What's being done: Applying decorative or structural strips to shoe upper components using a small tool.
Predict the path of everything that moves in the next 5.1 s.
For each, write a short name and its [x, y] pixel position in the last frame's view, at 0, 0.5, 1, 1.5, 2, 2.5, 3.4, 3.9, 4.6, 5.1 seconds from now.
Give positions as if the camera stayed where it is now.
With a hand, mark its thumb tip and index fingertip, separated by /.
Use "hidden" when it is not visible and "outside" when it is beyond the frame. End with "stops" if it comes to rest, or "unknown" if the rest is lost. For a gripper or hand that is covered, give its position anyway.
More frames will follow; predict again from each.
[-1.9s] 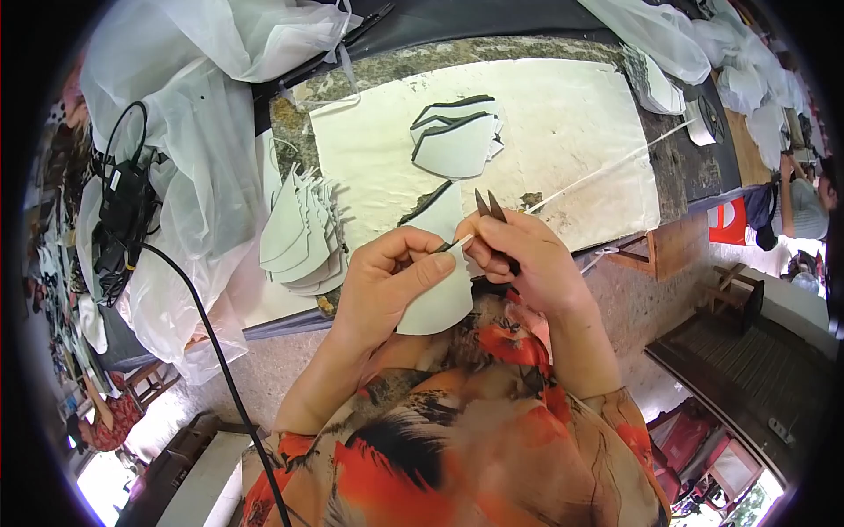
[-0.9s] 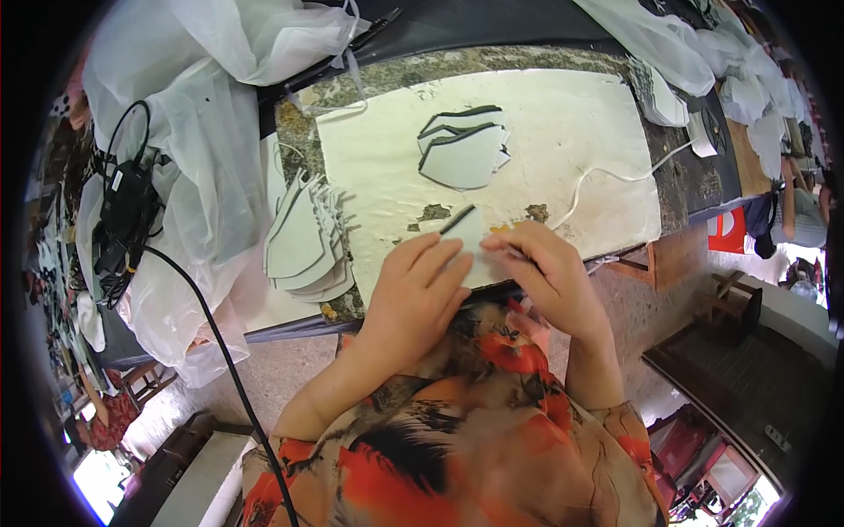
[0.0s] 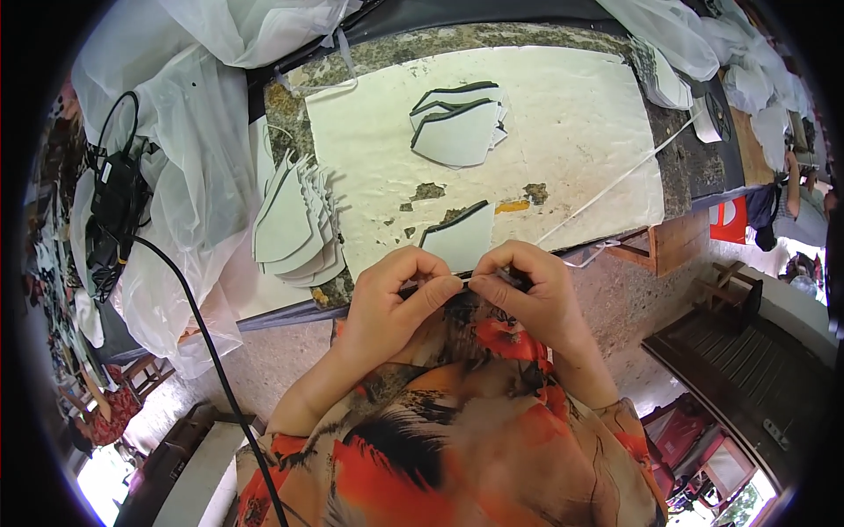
small black thread snips: [514, 278] [486, 245] [481, 235] [479, 235] [490, 229] [487, 225] [496, 213] [503, 204] [514, 195] [513, 201]
thin white tape strip: [607, 188] [589, 169] [587, 165] [588, 164] [596, 164] [598, 166] [600, 163] [606, 162] [617, 162] [623, 170]
pale grey shoe upper piece with black edge: [460, 238] [448, 246] [447, 250] [446, 253] [458, 256] [463, 256] [471, 249] [482, 246] [494, 241] [492, 243]
left hand: [452, 282]/[443, 280] [446, 297]/[450, 263] unknown
right hand: [473, 284]/[480, 275] [454, 250]/[461, 253] [459, 235]/[466, 232] [459, 236]/[466, 231] [469, 229]/[479, 223] [470, 228]/[481, 220] [483, 217]/[491, 209] [487, 209]/[501, 202] [498, 196]/[509, 193] [499, 201]/[511, 196]

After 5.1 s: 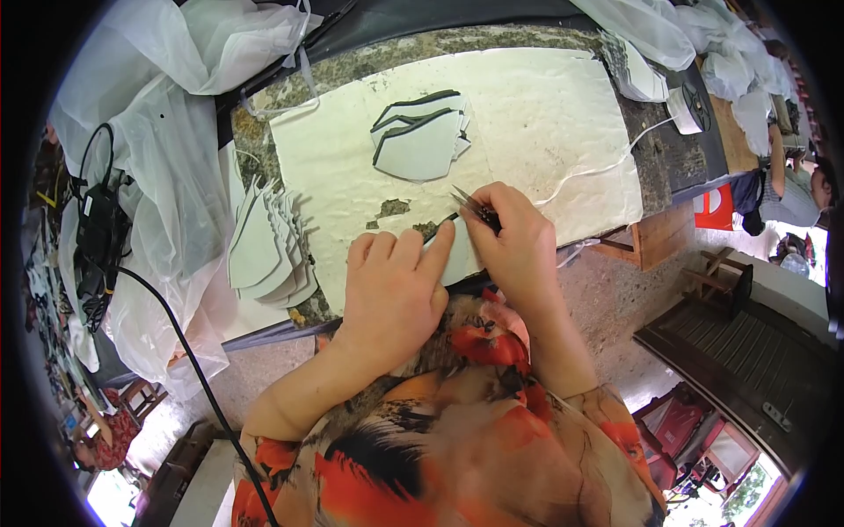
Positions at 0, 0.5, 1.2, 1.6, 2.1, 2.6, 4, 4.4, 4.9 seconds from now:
small black thread snips: [481, 211] [499, 232] [506, 249] [520, 230] [462, 244] [458, 237] [496, 159] [484, 147] [498, 227]
thin white tape strip: [593, 171] [585, 171] [593, 177] [605, 173] [580, 162] [583, 169] [596, 146] [598, 141] [592, 134]
pale grey shoe upper piece with black edge: [460, 256] [438, 270] [440, 293] [430, 292] [410, 304] [423, 302] [248, 248] stops
pale grey shoe upper piece with black edge: [418, 149] [418, 149] [418, 149] [418, 149] [418, 149] [418, 149] [426, 151] [428, 157] [422, 223]
left hand: [431, 283]/[448, 228] [433, 287]/[413, 241] [412, 297]/[425, 282] [443, 269]/[445, 264] [417, 277]/[430, 254] [429, 273]/[444, 240] [406, 179]/[390, 131] [412, 175]/[399, 147] [418, 243]/[409, 199]
right hand: [468, 211]/[479, 206] [467, 245]/[476, 222] [473, 270]/[477, 268] [496, 247]/[484, 236] [465, 252]/[455, 238] [468, 224]/[462, 256] [468, 161]/[471, 137] [460, 152]/[461, 123] [483, 232]/[479, 213]

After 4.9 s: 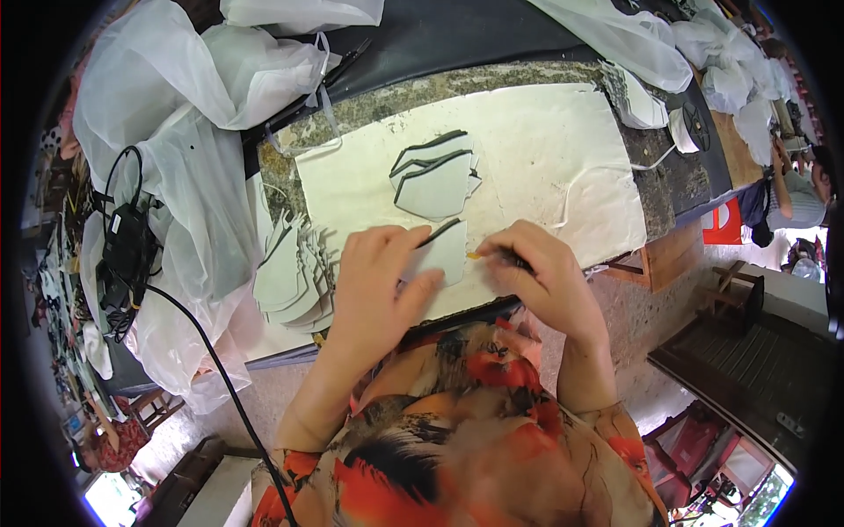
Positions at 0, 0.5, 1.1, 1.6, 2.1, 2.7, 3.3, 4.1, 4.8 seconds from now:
small black thread snips: [509, 258] [495, 290] [465, 273] [463, 263] [466, 263] [466, 261] [469, 264] [486, 252] [500, 237]
thin white tape strip: [593, 169] [583, 206] [576, 203] [579, 203] [579, 202] [580, 200] [582, 200] [591, 196] [605, 187]
pale grey shoe upper piece with black edge: [439, 256] [444, 250] [435, 275] [434, 280] [435, 280] [444, 287] [452, 292] [465, 283] [477, 276]
left hand: [436, 273]/[428, 234] [445, 285]/[444, 282] [445, 326]/[445, 293] [446, 326]/[449, 293] [445, 326]/[450, 292] [443, 322]/[447, 291] [447, 321]/[441, 274] [444, 302]/[451, 270] [448, 301]/[468, 256]
right hand: [495, 264]/[492, 246] [469, 306]/[465, 286] [437, 285]/[444, 285] [448, 267]/[456, 263] [449, 266]/[456, 264] [453, 265]/[461, 260] [462, 265]/[469, 257] [478, 255]/[485, 246] [491, 238]/[499, 231]

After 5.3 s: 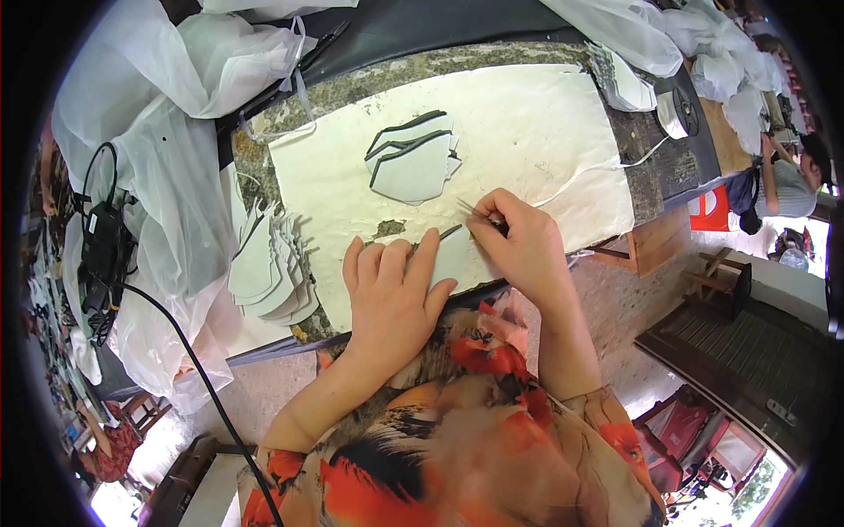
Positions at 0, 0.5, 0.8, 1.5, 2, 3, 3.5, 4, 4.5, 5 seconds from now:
small black thread snips: [491, 220] [495, 233] [501, 223] [458, 240] [453, 239] [484, 218] [474, 156] [485, 170] [503, 246] [492, 271]
thin white tape strip: [593, 167] [598, 172] [603, 168] [576, 165] [584, 162] [570, 153] [582, 152] [591, 155] [607, 243] [587, 184]
pale grey shoe upper piece with black edge: [458, 260] [449, 269] [431, 302] [414, 300] [430, 294] [267, 268] [254, 269] stops
pale grey shoe upper piece with black edge: [413, 171] [413, 171] [413, 171] [413, 171] [413, 171] [413, 171] [425, 170] [422, 181] [433, 266] [441, 255]
left hand: [447, 283]/[437, 240] [453, 275]/[439, 247] [447, 266]/[441, 266] [419, 256]/[423, 253] [432, 260]/[434, 256] [272, 255]/[266, 234] [404, 191]/[393, 146] [407, 200]/[389, 157] [422, 251]/[413, 225] [441, 289]/[437, 279]
right hand: [477, 219]/[486, 215] [470, 249]/[473, 244] [478, 240]/[474, 233] [466, 250]/[456, 235] [462, 239]/[458, 239] [458, 222]/[458, 220] [454, 178]/[461, 131] [453, 177]/[458, 174] [478, 253]/[463, 251] [459, 290]/[458, 283]

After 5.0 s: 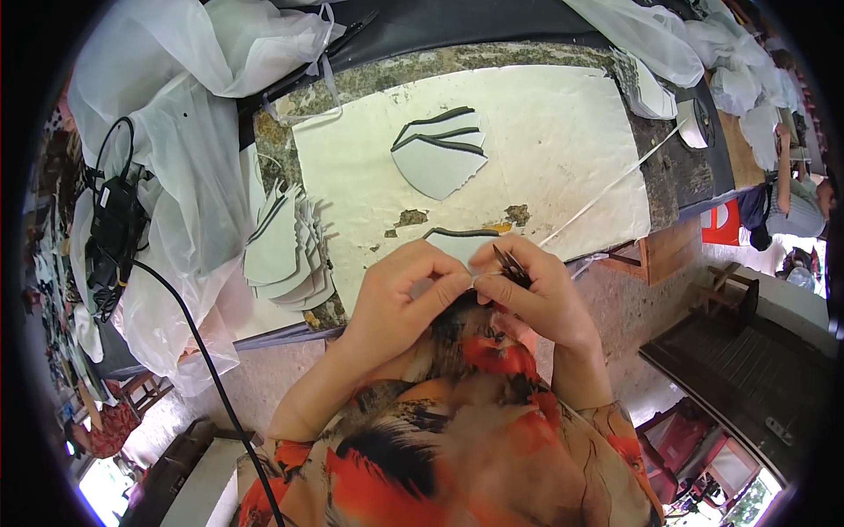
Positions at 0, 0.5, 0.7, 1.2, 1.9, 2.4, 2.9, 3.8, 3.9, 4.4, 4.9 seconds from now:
small black thread snips: [512, 267] [482, 255] [472, 255] [473, 256] [500, 248] [512, 232] [517, 228] [521, 225] [525, 227] [523, 237] [510, 243]
thin white tape strip: [609, 187] [600, 189] [600, 188] [600, 187] [604, 187] [620, 201] [629, 197] [630, 192] [631, 190] [620, 182] [611, 182]
pale grey shoe upper piece with black edge: [462, 248] [440, 265] [440, 267] [441, 276] [467, 270] [481, 266] [486, 263] [484, 264] [477, 274] [464, 278] [450, 286]
left hand: [460, 281]/[457, 271] [458, 325]/[458, 284] [459, 326]/[459, 286] [450, 315]/[455, 278] [452, 306]/[453, 256] [461, 303]/[465, 254] [461, 298]/[475, 248] [455, 295]/[477, 241] [449, 300]/[470, 249] [453, 305]/[448, 231] [443, 248]/[453, 260]
right hand: [478, 284]/[477, 277] [457, 261]/[467, 259] [455, 256]/[463, 252] [456, 255]/[464, 249] [486, 248]/[496, 247] [503, 234]/[512, 230] [506, 230]/[518, 228] [510, 232]/[519, 225] [509, 238]/[516, 227] [500, 257]/[501, 252] [486, 265]/[483, 252]

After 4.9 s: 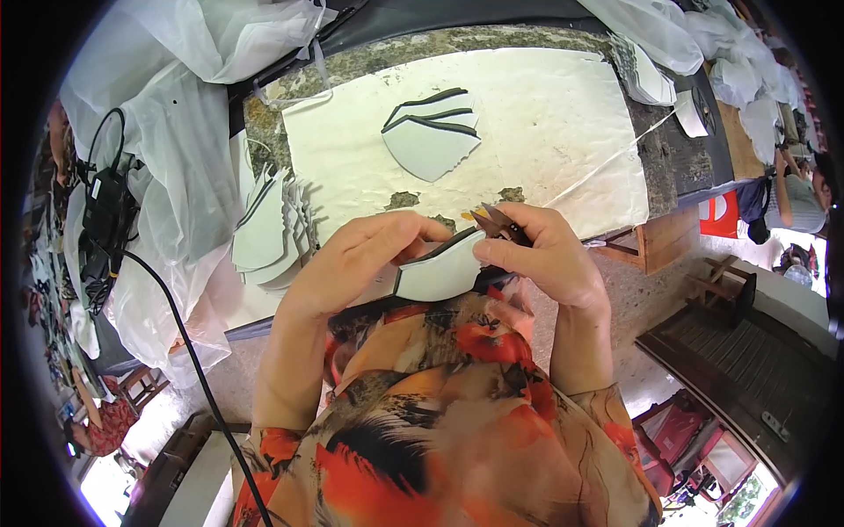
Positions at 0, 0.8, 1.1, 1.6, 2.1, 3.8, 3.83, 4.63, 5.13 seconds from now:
small black thread snips: [502, 227] [467, 227] [454, 226] [492, 211] [479, 222] [523, 208] [520, 208] [499, 144] [529, 184]
thin white tape strip: [607, 163] [591, 155] [591, 154] [591, 148] [588, 150] [592, 166] [591, 166] [604, 142] [604, 147]
pale grey shoe upper piece with black edge: [440, 270] [415, 293] [426, 283] [423, 290] [423, 295] [304, 291] [287, 291] [261, 241] [261, 241]
pale grey shoe upper piece with black edge: [430, 149] [430, 149] [430, 149] [430, 149] [430, 149] [430, 149] [430, 149] [442, 152] [458, 227]
left hand: [432, 230]/[444, 244] [432, 253]/[444, 235] [437, 254]/[437, 228] [436, 255]/[435, 235] [439, 265]/[437, 248] [312, 276]/[308, 272] [288, 270]/[284, 267] [421, 170]/[425, 125] [440, 228]/[437, 204]
right hand: [478, 249]/[475, 236] [476, 238]/[465, 221] [465, 230]/[461, 226] [460, 220]/[459, 222] [447, 234]/[455, 232] [491, 214]/[481, 220] [490, 214]/[479, 220] [472, 159]/[486, 141] [491, 202]/[495, 193]

